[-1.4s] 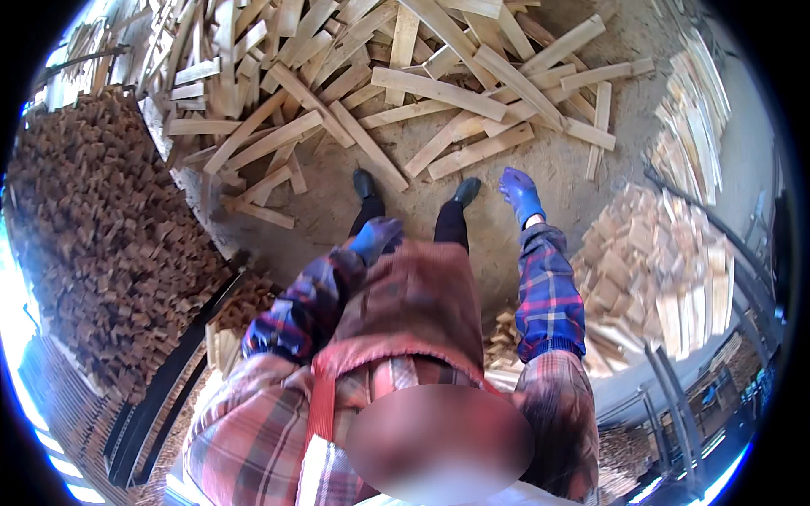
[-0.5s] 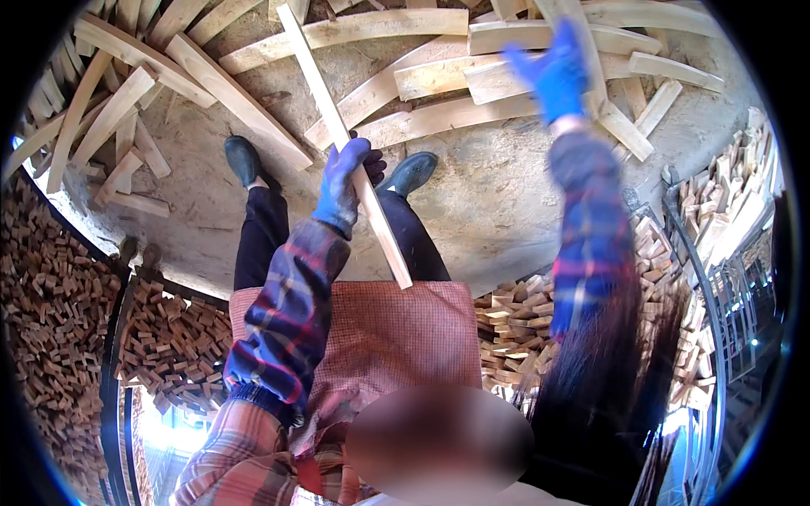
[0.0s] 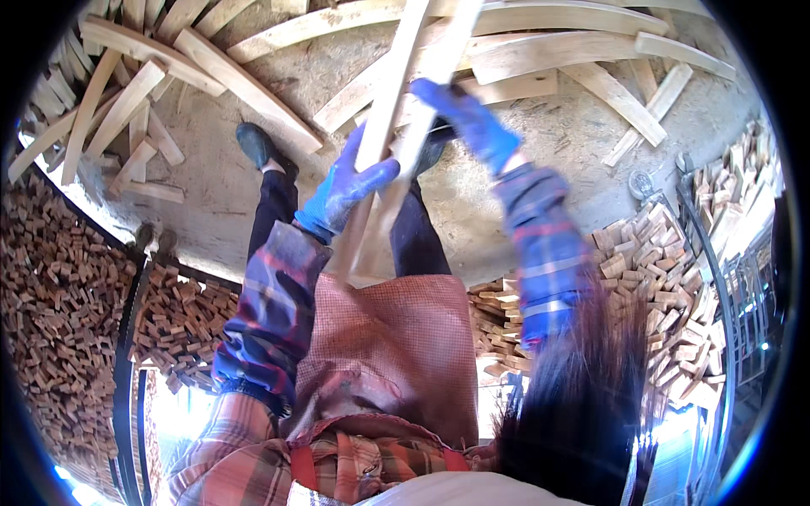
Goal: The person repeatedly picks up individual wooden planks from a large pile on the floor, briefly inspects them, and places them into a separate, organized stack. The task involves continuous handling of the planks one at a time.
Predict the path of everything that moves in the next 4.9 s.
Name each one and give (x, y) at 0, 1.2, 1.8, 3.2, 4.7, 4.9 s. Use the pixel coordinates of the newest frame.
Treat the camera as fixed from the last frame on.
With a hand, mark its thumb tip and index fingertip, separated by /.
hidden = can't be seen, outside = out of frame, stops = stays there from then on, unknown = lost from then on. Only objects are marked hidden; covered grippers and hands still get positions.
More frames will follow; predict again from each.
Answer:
pale wooden plank: (378, 126) (241, 175) (250, 172) outside hidden hidden
pale wooden plank: (424, 111) (252, 182) (262, 183) (513, 463) hidden hidden
light wooden plank: (500, 89) (500, 89) (457, 101) outside hidden hidden
left hand: (393, 167)/(378, 128) (242, 203)/(250, 193) (261, 223)/(255, 200) (479, 480)/(526, 469) (472, 212)/(455, 201) (568, 122)/(544, 114)
right hand: (433, 93)/(420, 87) (292, 212)/(305, 186) (408, 133)/(416, 138) (501, 449)/(511, 430) (596, 225)/(582, 215) (583, 218)/(575, 215)

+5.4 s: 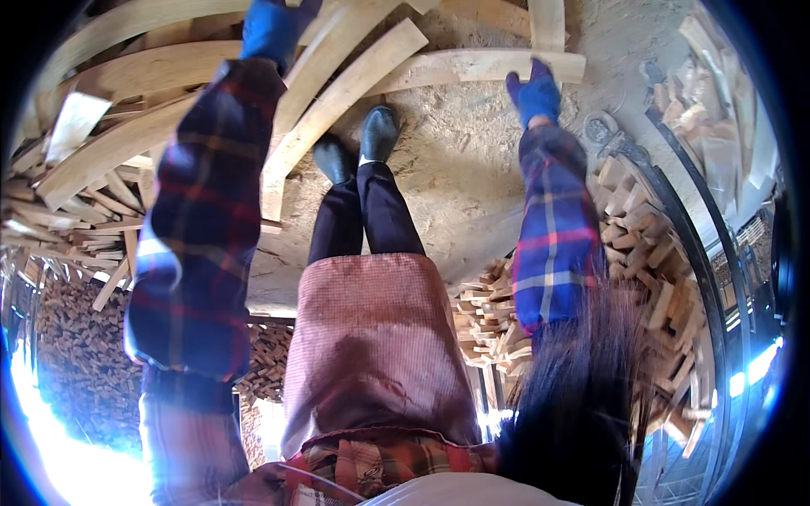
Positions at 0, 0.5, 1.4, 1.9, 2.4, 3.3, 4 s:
narrow pale plank: (547, 25) (551, 57) (654, 338) (516, 497) hidden hidden hidden
whitish wooden plank: outside (371, 24) hidden hidden hidden hidden hidden
tan wooden plank: (475, 66) (443, 162) stops
right hand: (506, 71)/(522, 55) (528, 70)/(561, 68) (598, 356)/(591, 276) (571, 437)/(503, 386) unknown

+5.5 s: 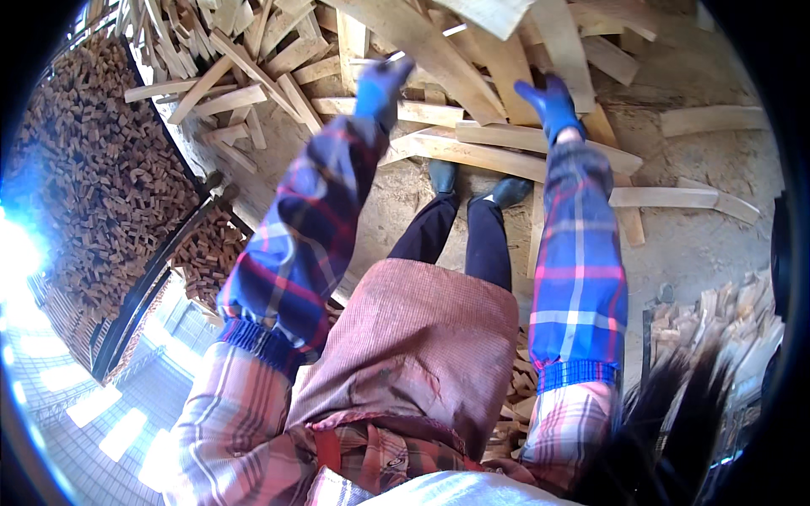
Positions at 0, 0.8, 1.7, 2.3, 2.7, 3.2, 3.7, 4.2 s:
reddish-brown plank: (509, 70) (682, 260) (700, 356) (701, 388) stops
wide tan plank: (424, 51) (374, 192) (572, 466) (526, 441) hidden hidden hidden hidden
wide pale plank: hidden hidden hidden (354, 16) (354, 16) (354, 16) (380, 80) (366, 99)
yellowish wooden plank: (347, 51) (347, 51) (347, 51) (347, 51) (347, 51) (347, 51) (347, 51) (344, 85)
left hand: (427, 64)/(425, 66) (406, 199)/(392, 173) (502, 419)/(510, 398) (304, 245)/(314, 242) (329, 245)/(336, 237) (363, 211)/(371, 202) (355, 68)/(353, 60) (356, 63)/(365, 55)
right hand: (526, 91)/(550, 82) (678, 317)/(681, 311) (480, 456)/(518, 443) (491, 367)/(489, 361) (553, 346)/(558, 325) (576, 169)/(589, 158) (439, 90)/(463, 86) (425, 106)/(424, 96)

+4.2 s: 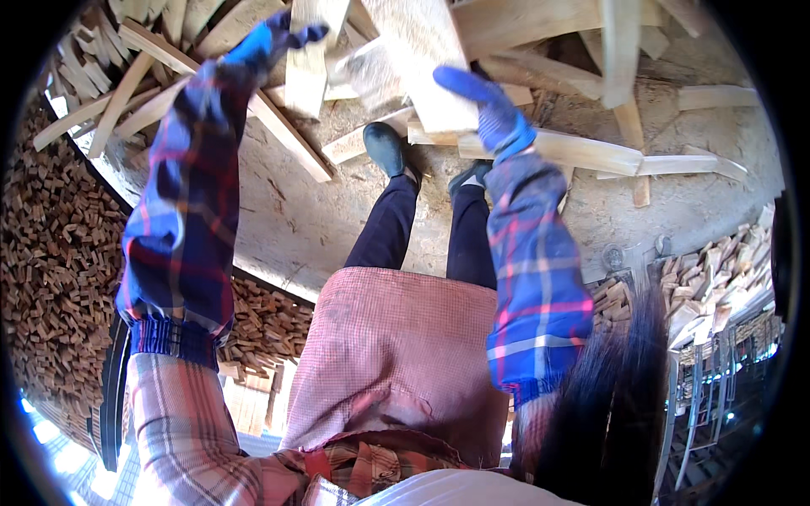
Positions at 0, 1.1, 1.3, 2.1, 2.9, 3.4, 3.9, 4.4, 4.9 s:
wide pale plank: (424, 57) (462, 420) (469, 383) (498, 495) (548, 472) hidden hidden hidden hidden
yellowish wooden plank: (313, 51) (436, 489) (464, 445) outside hidden hidden hidden hidden hidden
light wooden plank: (557, 149) (557, 149) (557, 149) (557, 149) (557, 149) (557, 149) (557, 169) (527, 264) (513, 228)
pale wooden plank: hidden hidden hidden hidden hidden hidden hidden (540, 250) (512, 219)
tan wooden plank: (557, 217) (557, 217) (557, 217) (557, 217) (557, 217) (557, 217) (557, 217) (557, 217) (548, 164)
left hand: (307, 27)/(316, 17) (425, 369)/(434, 360) (435, 345)/(436, 333) (415, 466)/(437, 457) (388, 361)/(391, 334) (407, 60)/(395, 15) outside (475, 262)/(466, 226) (446, 257)/(435, 223)
right hand: (448, 73)/(429, 60) (445, 353)/(426, 327) (438, 333)/(435, 313) (480, 468)/(493, 444) (481, 403)/(504, 389) (515, 184)/(521, 186) (521, 135)/(524, 142) (494, 243)/(478, 222) (524, 192)/(553, 189)

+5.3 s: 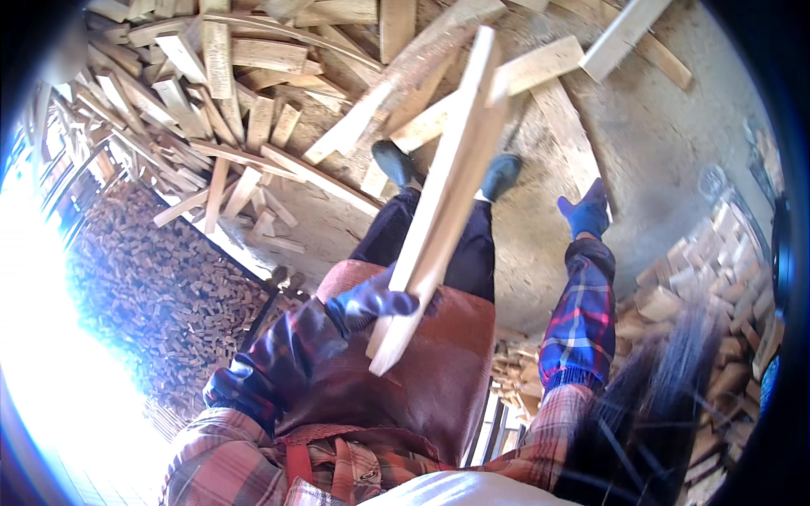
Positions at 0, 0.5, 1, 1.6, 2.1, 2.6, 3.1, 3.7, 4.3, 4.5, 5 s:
light wooden plank: (449, 215) (437, 240) (464, 221) (478, 273) hidden outside (659, 499) hidden hidden hidden hidden
pale wooden plank: (437, 183) (433, 219) (462, 198) (492, 245) hidden outside (666, 500) hidden hidden hidden hidden
tan wooden plank: (570, 139) (575, 174) (491, 219) (521, 267) outside outside (654, 499) hidden hidden hidden hidden
orange-streaked plank: hidden hidden hidden hidden hidden hidden hidden (630, 421) (646, 387) (636, 399) (592, 483)
left hand: (419, 305)/(438, 279) (428, 300)/(443, 295) (460, 249)/(448, 258) (381, 161)/(366, 147) unknown
right hand: (563, 196)/(600, 175) (567, 192)/(600, 177) (504, 247)/(471, 238) (490, 335)/(508, 306) outside outside (636, 470)/(646, 467) (617, 420)/(606, 412) (573, 435)/(572, 428) (594, 441)/(597, 431) (582, 484)/(583, 479)

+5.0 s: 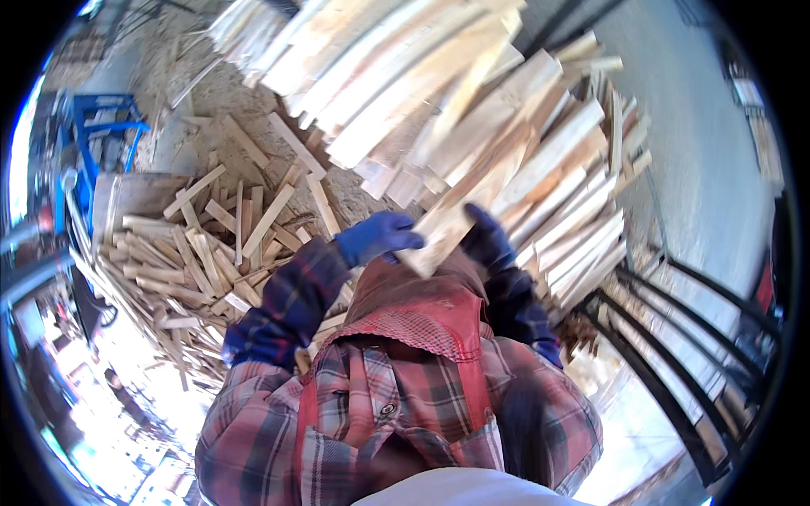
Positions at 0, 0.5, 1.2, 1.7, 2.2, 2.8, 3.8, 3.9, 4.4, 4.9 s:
orange-streaked plank: (478, 190) (231, 239) hidden hidden hidden hidden hidden hidden hidden hidden
whitish wooden plank: hidden hidden (232, 222) (232, 222) (232, 222) (232, 222) (246, 242) (259, 240) (282, 237) (307, 247)
left hand: (422, 239)/(413, 242) (281, 338)/(284, 323) (290, 323)/(297, 318) (399, 317)/(405, 307) (338, 313)/(342, 307) (300, 275)/(303, 268) (302, 261)/(303, 251) (296, 258)/(297, 246) (307, 254)/(310, 250) (318, 262)/(318, 259)
right hand: (478, 203)/(464, 204) (237, 267)/(241, 250) (246, 239)/(253, 234) (273, 187)/(280, 181) (276, 231)/(283, 223) (274, 258)/(275, 255) (252, 245)/(246, 248) (270, 243)/(264, 246) (310, 207)/(305, 203) (317, 161)/(325, 144)

